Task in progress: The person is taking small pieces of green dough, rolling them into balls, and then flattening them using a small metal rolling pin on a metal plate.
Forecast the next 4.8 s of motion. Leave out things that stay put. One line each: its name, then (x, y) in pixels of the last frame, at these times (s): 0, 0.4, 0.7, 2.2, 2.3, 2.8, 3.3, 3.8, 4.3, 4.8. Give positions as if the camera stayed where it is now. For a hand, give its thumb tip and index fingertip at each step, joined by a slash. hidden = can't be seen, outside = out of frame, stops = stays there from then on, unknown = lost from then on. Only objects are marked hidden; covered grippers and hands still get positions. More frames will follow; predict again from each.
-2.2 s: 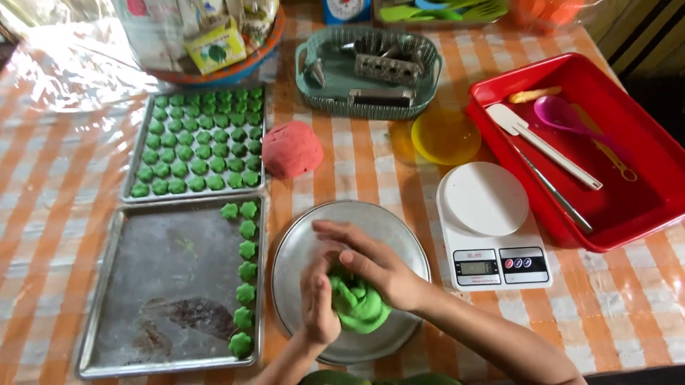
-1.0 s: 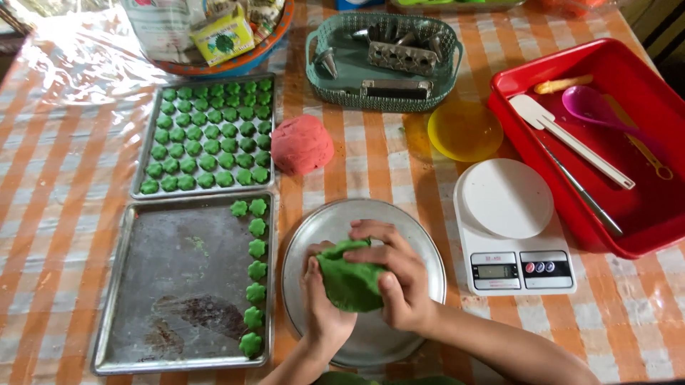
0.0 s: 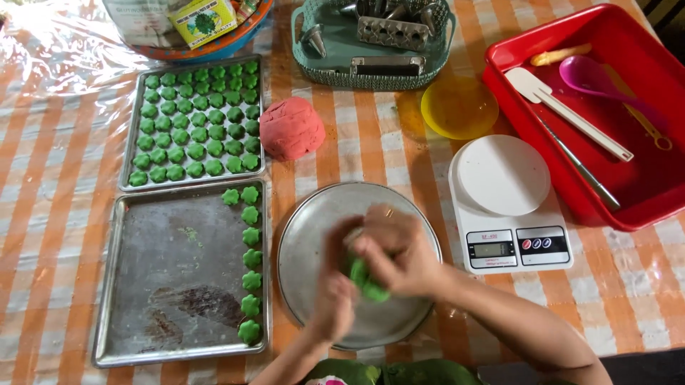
large green dough ball: (367, 278) (338, 254) (344, 257) (340, 271) (340, 279) (353, 295) (345, 279) (339, 267) (334, 257) (358, 283)
left hand: (340, 284)/(358, 220) (297, 243)/(333, 220) (330, 260)/(322, 241) (297, 251)/(323, 229) (293, 267)/(320, 225) (329, 303)/(327, 210) (363, 328)/(334, 259) stops
right hand: (358, 242)/(371, 260) (402, 231)/(356, 212) (377, 225)/(351, 230) (361, 258)/(318, 246) (352, 278)/(319, 267) (338, 286)/(315, 259) (345, 258)/(361, 256) (319, 272)/(331, 273) (327, 263)/(336, 263) (321, 242)/(347, 256)

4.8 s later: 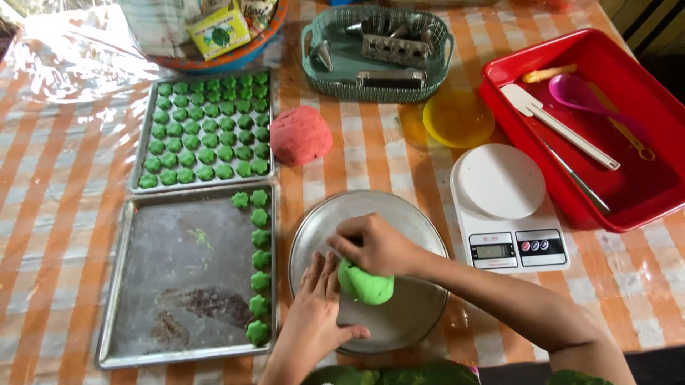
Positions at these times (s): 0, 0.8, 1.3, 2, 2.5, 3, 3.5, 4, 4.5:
large green dough ball: (366, 279) (363, 116) (371, 134) (375, 130) (375, 130) (378, 121) stops
white spatula: (559, 126) (559, 126) (559, 126) (559, 126) (551, 120) (573, 114) (411, 150) (395, 157) (378, 145)
left hand: (369, 332)/(335, 260) (367, 328)/(337, 267) (366, 333)/(337, 266) (359, 334)/(340, 263) (387, 159)/(355, 101) (386, 144)/(374, 102) (377, 149)/(351, 122) (369, 151)/(351, 130) (368, 152)/(351, 137)
right hand: (329, 241)/(354, 254) (343, 136)/(342, 120) (388, 107)/(379, 106) (367, 126)/(358, 108) (572, 158)/(572, 142) (584, 132)/(588, 135) (435, 177)/(413, 130) (415, 185)/(397, 148) (397, 169)/(378, 137)

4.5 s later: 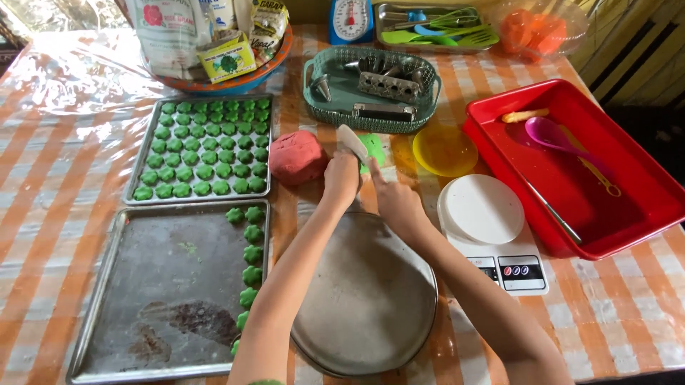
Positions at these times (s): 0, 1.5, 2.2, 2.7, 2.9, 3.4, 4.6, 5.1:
white spatula: (372, 169) (373, 182) (371, 177) (614, 127) (614, 149) (602, 181) (613, 179) (643, 173)
medium green dough piece: hidden hidden (363, 185) (480, 190) (502, 205) (502, 212) stops
left hand: (362, 176)/(347, 162) (350, 175)/(350, 175) (369, 203)/(356, 183) (462, 192)/(480, 178) (491, 201)/(498, 193) (401, 354)/(357, 366) outside (396, 179)/(348, 129)
right hand: (389, 193)/(372, 162) (384, 203)/(373, 175) (380, 182)/(369, 150) (588, 168)/(620, 132) (595, 180)/(622, 151) (591, 194)/(603, 171) (611, 183)/(613, 174) (643, 184)/(625, 193)

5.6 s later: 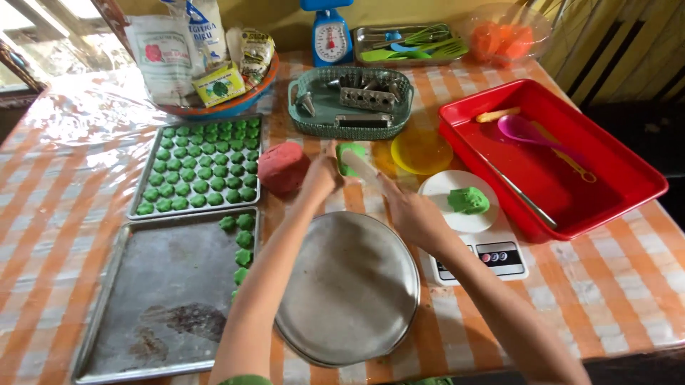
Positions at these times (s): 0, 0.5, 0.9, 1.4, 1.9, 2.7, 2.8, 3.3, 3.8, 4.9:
white spatula: (386, 189) (383, 191) (379, 183) (369, 175) (356, 177) (555, 186) (555, 184) (550, 200) (570, 183) (506, 168)
medium green dough piece: (469, 200) (469, 200) (469, 200) (469, 200) (469, 200) (469, 200) (469, 200) (469, 200) (469, 200) (451, 190)
small green dough piece: hidden hidden hidden hidden (327, 162) (444, 180) (446, 182) (447, 182) (447, 182) hidden
left hand: (354, 189)/(333, 144) (356, 182)/(335, 167) (343, 167)/(336, 168) (344, 174)/(342, 178) (332, 170)/(323, 169) (434, 181)/(443, 174) (434, 183)/(448, 171) (331, 321)/(323, 331) (286, 350)/(287, 349) (300, 343)/(307, 341)
right hand: (392, 201)/(378, 175) (381, 185)/(379, 178) (375, 179)/(377, 176) (369, 173)/(372, 176) (350, 169)/(349, 177) (556, 176)/(539, 175) (554, 177)/(543, 175) (545, 202)/(538, 190) (568, 178)/(554, 160) (438, 181)/(446, 186)

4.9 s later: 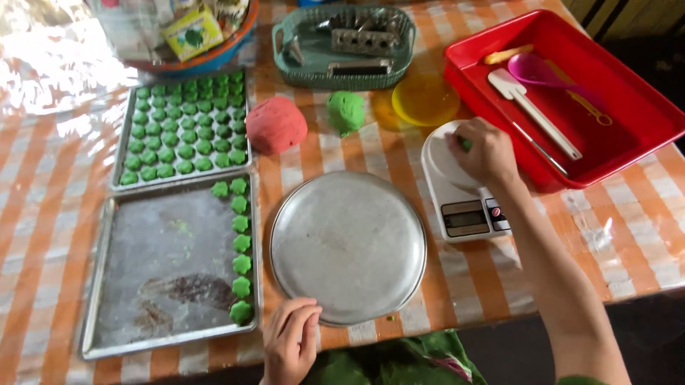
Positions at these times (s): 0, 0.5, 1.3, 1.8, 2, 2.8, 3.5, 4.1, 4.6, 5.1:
medium green dough piece: (466, 144) (335, 204) (344, 206) (349, 208) (319, 211) (337, 231) (356, 250) (362, 238) (366, 228) (342, 203)
left hand: (312, 315)/(318, 312) (370, 319)/(317, 257) (369, 308)/(319, 251) (365, 307)/(323, 250) (362, 300)/(314, 251) (366, 304)/(320, 246) (366, 302)/(321, 250) (364, 301)/(320, 249) (412, 284)/(399, 224) (356, 172)/(356, 173)
right hand: (449, 135)/(458, 140) (338, 184)/(320, 169) (300, 244)/(288, 214) (321, 185)/(313, 145) (297, 211)/(295, 170) (310, 242)/(293, 211) (346, 253)/(329, 228) (316, 251)/(303, 220) (403, 167)/(377, 163) (394, 171)/(376, 164)

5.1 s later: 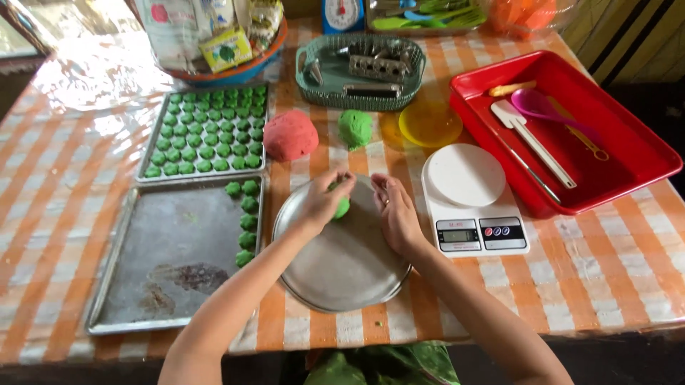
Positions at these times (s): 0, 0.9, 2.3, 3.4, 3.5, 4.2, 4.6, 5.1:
medium green dough piece: (339, 203) hidden (341, 194) (336, 191) (340, 196) (351, 217) (358, 225) (353, 228)
left hand: (356, 180)/(357, 181) (356, 215)/(358, 213) (326, 176)/(337, 177) (321, 179)/(326, 170) (326, 180)/(332, 173) (327, 179)/(345, 194) (343, 179)/(353, 177) (327, 184)/(341, 187)
right hand: (393, 183)/(377, 175) (389, 180)/(374, 174) (342, 182)/(338, 166) (342, 179)/(343, 162) (344, 179)/(342, 165) (369, 167)/(343, 191) (378, 168)/(359, 175) (367, 178)/(342, 198)

